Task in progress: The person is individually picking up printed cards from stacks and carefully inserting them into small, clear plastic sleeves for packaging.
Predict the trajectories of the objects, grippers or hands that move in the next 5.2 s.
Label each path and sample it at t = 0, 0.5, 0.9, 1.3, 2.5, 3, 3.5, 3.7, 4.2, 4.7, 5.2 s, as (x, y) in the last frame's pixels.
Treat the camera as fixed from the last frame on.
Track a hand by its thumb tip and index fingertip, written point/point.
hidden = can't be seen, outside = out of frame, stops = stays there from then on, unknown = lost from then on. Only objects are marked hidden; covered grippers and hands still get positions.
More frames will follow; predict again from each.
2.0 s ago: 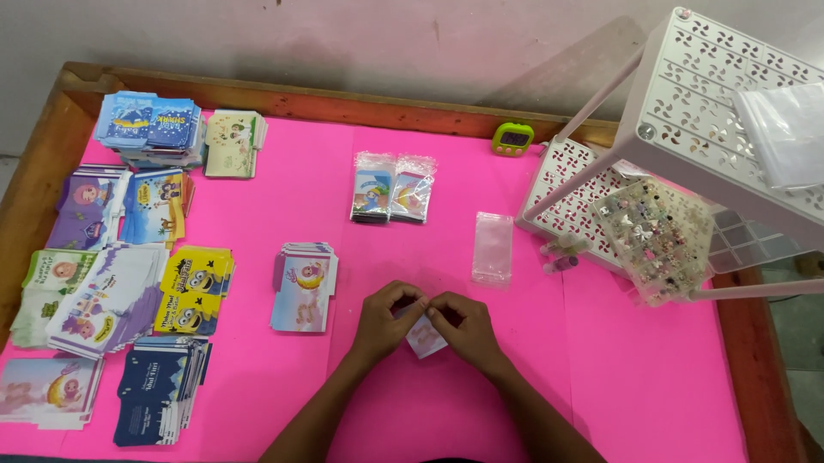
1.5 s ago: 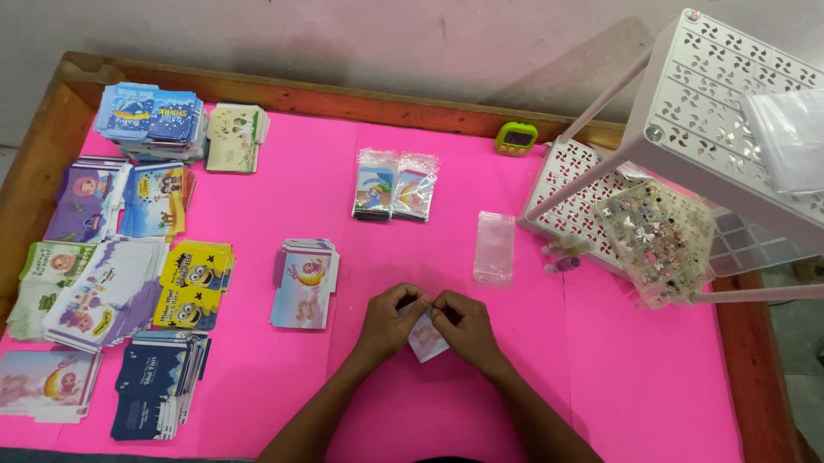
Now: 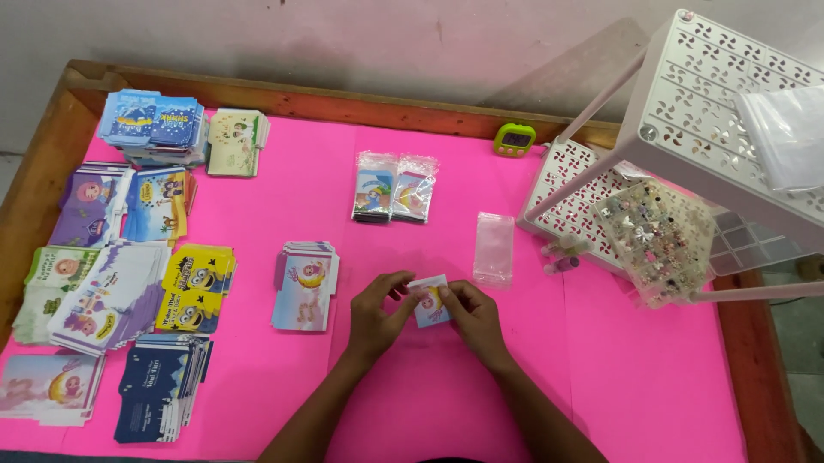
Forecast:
folded pastel moon-print card: (430, 301) (431, 305) (430, 314) (426, 328) (410, 318) (409, 308) (420, 324) (425, 338) (426, 335) (407, 297) (433, 284)
left hand: (422, 293)/(412, 275) (421, 294)/(419, 290) (422, 296)/(416, 282) (425, 296)/(424, 292) (402, 282)/(403, 285) (396, 275)/(396, 279) (413, 292)/(412, 292) (424, 302)/(424, 301) (424, 302)/(425, 303) (385, 273)/(389, 275) (425, 293)/(421, 297)
right hand: (442, 290)/(435, 294) (436, 290)/(432, 291) (433, 297)/(430, 300) (425, 305)/(426, 307) (428, 310)/(430, 322) (427, 301)/(424, 301) (433, 307)/(428, 311) (430, 311)/(427, 315) (433, 310)/(429, 317) (441, 305)/(437, 306) (433, 297)/(440, 282)

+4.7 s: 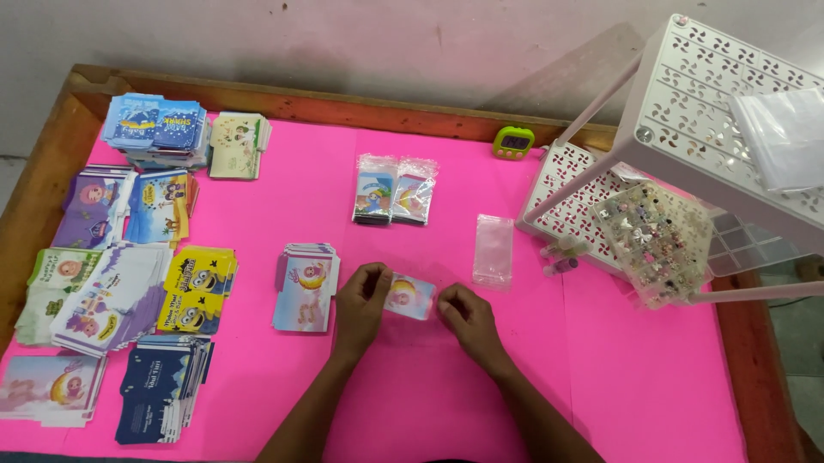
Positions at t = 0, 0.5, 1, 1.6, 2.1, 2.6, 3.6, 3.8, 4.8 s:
folded pastel moon-print card: (408, 297) (434, 284) (431, 276) (435, 287) (439, 296) (437, 294) (441, 289) (433, 296) (420, 284)
clear plastic sleeve: (493, 251) (493, 251) (493, 251) (493, 251) (495, 244) (418, 285) (395, 271) (401, 273) (418, 284)
left hand: (386, 273)/(391, 275) (426, 293)/(422, 296) (418, 287)/(415, 286) (424, 292)/(414, 279) (419, 295)/(412, 281) (411, 286)/(411, 268) (388, 272)/(385, 258) (395, 278)/(392, 261) (408, 279)/(397, 256)
right hand: (441, 305)/(437, 306) (434, 297)/(441, 283) (444, 295)/(458, 274) (492, 267)/(500, 251) (490, 266)/(495, 263) (437, 298)/(435, 285) (453, 283)/(460, 280) (444, 289)/(449, 286) (440, 298)/(439, 295)

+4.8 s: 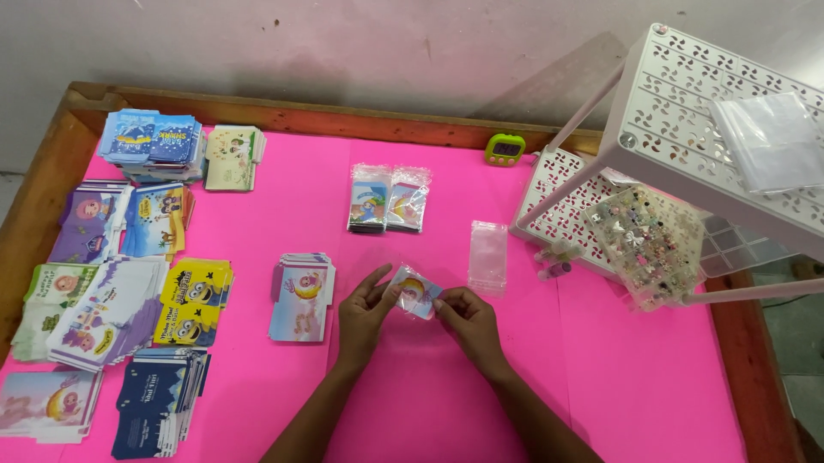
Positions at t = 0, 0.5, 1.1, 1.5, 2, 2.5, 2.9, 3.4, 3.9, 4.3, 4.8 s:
folded pastel moon-print card: (415, 292) (410, 289) (417, 284) (419, 283) (421, 286) (415, 298) (403, 266) (426, 279) stops
clear plastic sleeve: (412, 292) (413, 291) (423, 289) (424, 288) (427, 291) (421, 301) (403, 264) (426, 273) stops
left hand: (402, 288)/(391, 265) (418, 300)/(411, 293) (402, 290)/(397, 283) (408, 295)/(400, 289) (409, 295)/(405, 294) (394, 288)/(396, 281) (397, 295)/(386, 281) (411, 297)/(409, 293) stops
right hand: (435, 305)/(434, 302) (425, 308)/(429, 297) (435, 308)/(436, 298) (437, 304)/(441, 304) (429, 308)/(437, 306) (431, 310)/(436, 303) (449, 290)/(437, 283) (438, 298)/(437, 297) stops

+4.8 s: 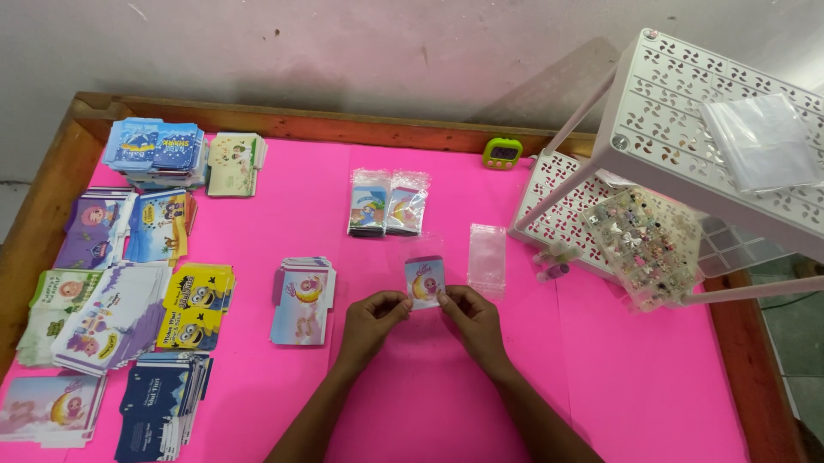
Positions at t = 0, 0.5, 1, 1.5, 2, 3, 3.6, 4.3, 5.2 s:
folded pastel moon-print card: (425, 282) (422, 282) (427, 258) (407, 212) stops
clear plastic sleeve: (425, 275) (422, 276) (427, 252) (408, 206) stops
unfolded moon-print card with white back: (301, 307) (301, 307) (301, 307) (301, 307) (301, 307) (301, 307) (294, 307) (393, 305) (411, 355)
left hand: (411, 304)/(411, 300) (410, 303)/(409, 299) (404, 296)/(398, 286) (413, 312)/(407, 297) (412, 317)/(407, 298) (341, 286)/(321, 283) (316, 282)/(314, 284) (369, 301)/(361, 311) (419, 322)/(402, 329)
right hand: (440, 298)/(438, 294) (436, 301)/(435, 296) (436, 283)/(451, 262) (411, 233)/(424, 222) (407, 219)/(433, 198) (403, 329)/(416, 291) (402, 335)/(412, 300) (420, 319)/(424, 296) (429, 317)/(425, 325)

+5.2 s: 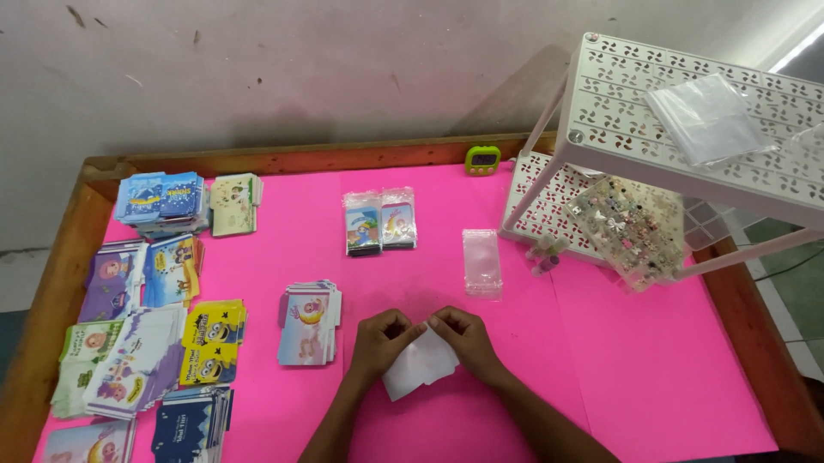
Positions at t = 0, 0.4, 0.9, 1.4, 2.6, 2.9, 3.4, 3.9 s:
unfolded moon-print card with white back: (420, 360) (421, 345) (419, 331) (428, 303) (404, 295) stops
left hand: (423, 327)/(408, 337) (415, 323)/(411, 323) (411, 317)/(404, 299) (413, 318)/(395, 290) (390, 307)/(385, 289) (392, 311)/(399, 300) (394, 315)/(399, 302) (390, 310)/(392, 296)
right hand: (432, 321)/(429, 330) (438, 311)/(436, 320) (440, 304)/(442, 313) (465, 293)/(460, 300) (438, 307)/(432, 308) (436, 308)/(432, 312) stops

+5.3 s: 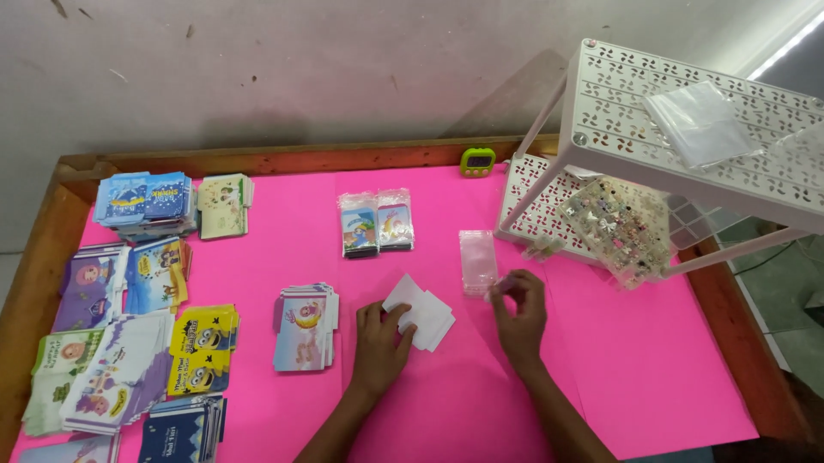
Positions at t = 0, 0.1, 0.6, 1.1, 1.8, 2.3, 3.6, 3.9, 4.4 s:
small purple glue tape roller: (500, 291) (472, 300) (452, 348) (458, 335) (452, 316) (453, 318) (441, 359) (452, 318) (446, 314)
right hand: (493, 291)/(505, 279) (465, 307)/(471, 292) (440, 350)/(446, 342) (447, 337)/(452, 329) (444, 318)/(446, 310) (447, 322)/(447, 311) (432, 362)/(436, 355) (440, 322)/(447, 314) (435, 317)/(443, 310)

